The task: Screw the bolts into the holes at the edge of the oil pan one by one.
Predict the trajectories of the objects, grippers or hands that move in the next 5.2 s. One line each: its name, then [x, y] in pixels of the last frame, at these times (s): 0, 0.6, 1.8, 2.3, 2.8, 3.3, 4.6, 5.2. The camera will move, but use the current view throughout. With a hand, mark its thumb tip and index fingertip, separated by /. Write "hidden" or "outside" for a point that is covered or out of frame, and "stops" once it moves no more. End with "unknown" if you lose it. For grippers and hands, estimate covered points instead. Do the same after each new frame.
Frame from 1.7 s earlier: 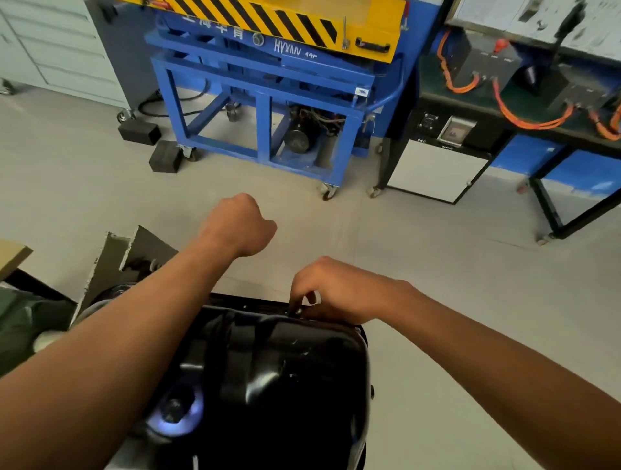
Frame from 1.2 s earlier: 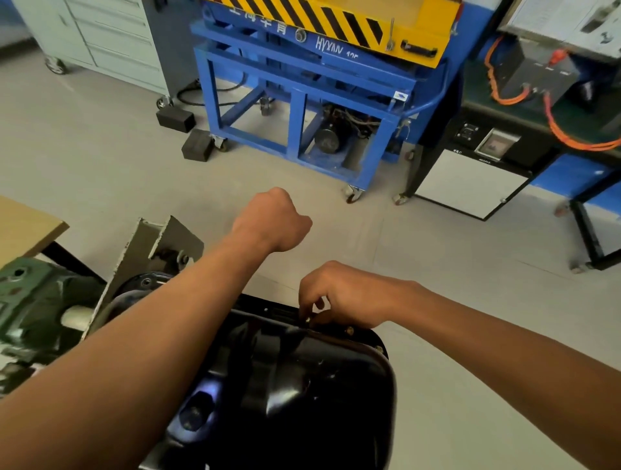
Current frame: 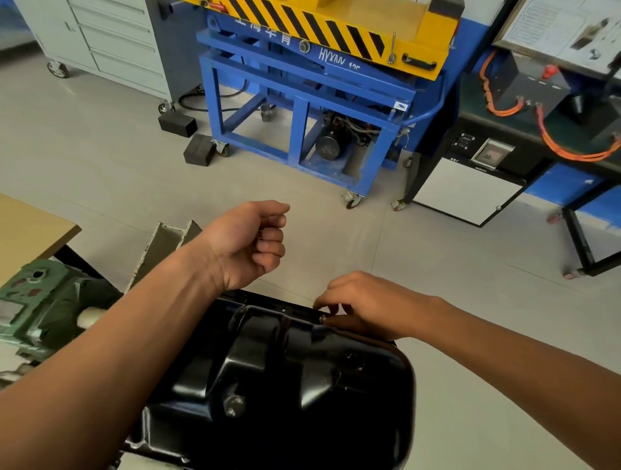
handful of small metal bolts: hidden hidden [258, 245] [247, 236] [247, 240] [241, 236] hidden hidden
left hand: [290, 210]/[276, 222] [285, 209]/[271, 220] [270, 207]/[292, 230] [256, 192]/[278, 221] [258, 186]/[283, 227] [253, 191]/[283, 223] [218, 208]/[206, 222] [220, 209]/[208, 222]
right hand: [317, 317]/[316, 315] [324, 317]/[318, 317] [317, 320]/[319, 318] [248, 241]/[246, 233] [252, 243]/[252, 234] [255, 217]/[250, 213] [278, 300]/[284, 304] [282, 303]/[293, 306]

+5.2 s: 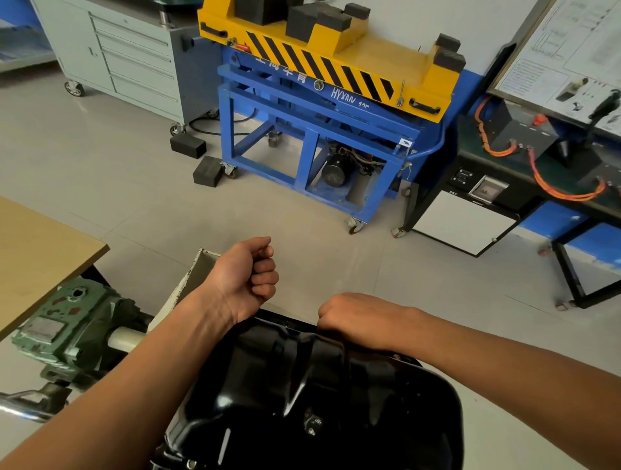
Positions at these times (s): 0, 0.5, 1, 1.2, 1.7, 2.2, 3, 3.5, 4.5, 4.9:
left hand: [272, 242]/[265, 254] [272, 243]/[266, 255] [272, 242]/[265, 254] [272, 242]/[266, 254] [275, 244]/[267, 256] [274, 244]/[266, 256] [275, 245]/[267, 257] [276, 244]/[268, 257] [284, 234]/[299, 270] [283, 224]/[299, 272]
right hand: [325, 331]/[335, 334] [327, 326]/[331, 327] [328, 329]/[332, 332] [325, 325]/[331, 326] [327, 328]/[330, 330] [329, 329]/[331, 327] [326, 329]/[331, 327] [326, 330]/[332, 329] [304, 295]/[309, 298] [278, 286]/[278, 291]

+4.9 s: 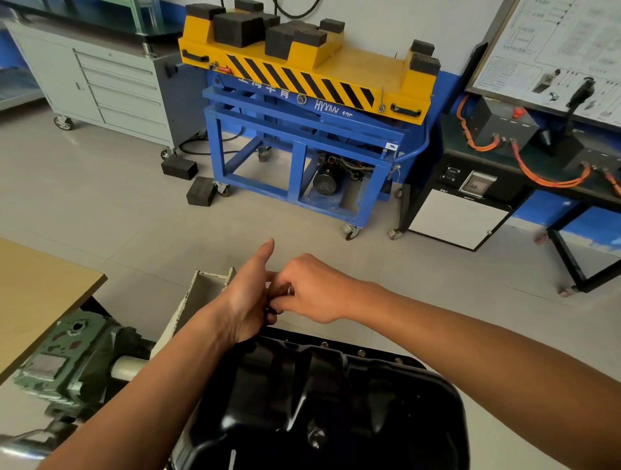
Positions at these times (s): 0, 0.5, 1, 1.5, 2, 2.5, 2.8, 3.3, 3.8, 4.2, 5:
left hand: [274, 239]/[294, 285] [270, 238]/[285, 271] [245, 252]/[255, 273] [245, 253]/[259, 271] [247, 254]/[261, 271] [250, 254]/[262, 271] [250, 254]/[262, 271] [251, 255]/[264, 272] [255, 255]/[265, 272] stops
right hand: [274, 301]/[275, 305] [278, 284]/[275, 288] [289, 328]/[299, 330] [290, 325]/[296, 325] [286, 332]/[294, 330] [286, 334]/[298, 333] [281, 335]/[293, 332] [289, 329]/[299, 331] [282, 337]/[300, 336] [292, 326]/[298, 325] [286, 336]/[296, 334]

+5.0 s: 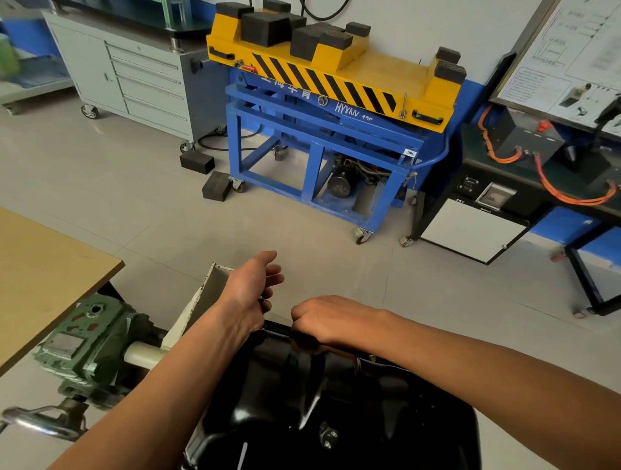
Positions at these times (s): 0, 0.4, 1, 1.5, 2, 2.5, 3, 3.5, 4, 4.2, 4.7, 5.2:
left hand: [275, 254]/[281, 269] [276, 255]/[281, 270] [262, 239]/[283, 265] [281, 248]/[337, 264] outside [311, 412]/[301, 359] [299, 449]/[306, 366] [300, 445]/[304, 368] stops
right hand: [299, 335]/[309, 334] [299, 336]/[308, 333] [299, 310]/[291, 296] [287, 349]/[278, 352] outside outside outside outside outside outside outside outside

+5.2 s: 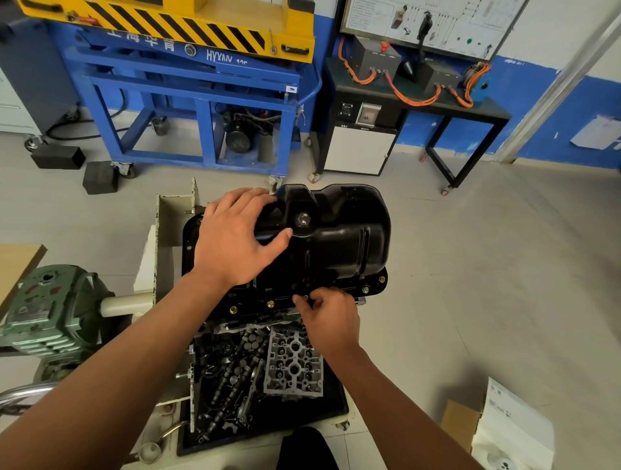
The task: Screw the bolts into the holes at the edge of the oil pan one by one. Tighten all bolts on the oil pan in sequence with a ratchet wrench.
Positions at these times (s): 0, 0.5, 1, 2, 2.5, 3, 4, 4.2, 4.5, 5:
left hand: [288, 228]/[272, 198] [288, 228]/[273, 199] [287, 229]/[272, 199] [287, 227]/[272, 200] [288, 226]/[273, 202] [260, 274]/[253, 256] outside outside outside outside
right hand: [294, 294]/[309, 314] [294, 294]/[309, 312] [292, 295]/[310, 315] [296, 293]/[311, 315] [299, 297]/[309, 312] [270, 298]/[276, 315] outside outside outside outside

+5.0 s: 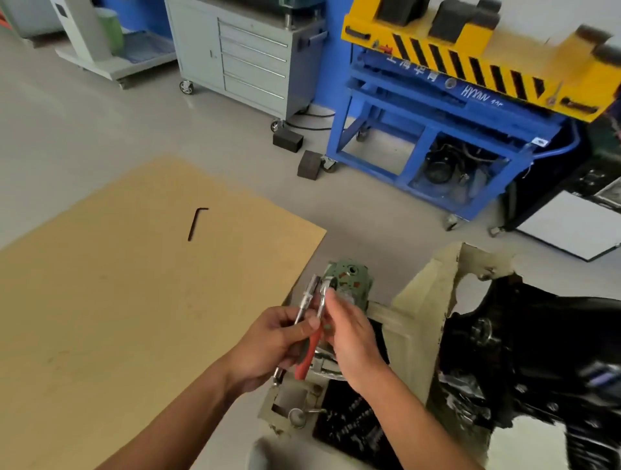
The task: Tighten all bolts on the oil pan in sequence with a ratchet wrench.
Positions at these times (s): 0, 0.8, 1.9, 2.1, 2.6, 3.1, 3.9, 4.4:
red-handled ratchet wrench: [315, 329] outside outside outside outside outside outside outside
steel socket extension bar: [299, 318] outside outside outside outside outside outside outside
left hand: [322, 319]/[321, 336] outside outside [589, 249]/[578, 262] outside outside outside outside
right hand: [325, 290]/[302, 305] outside outside outside outside outside outside outside

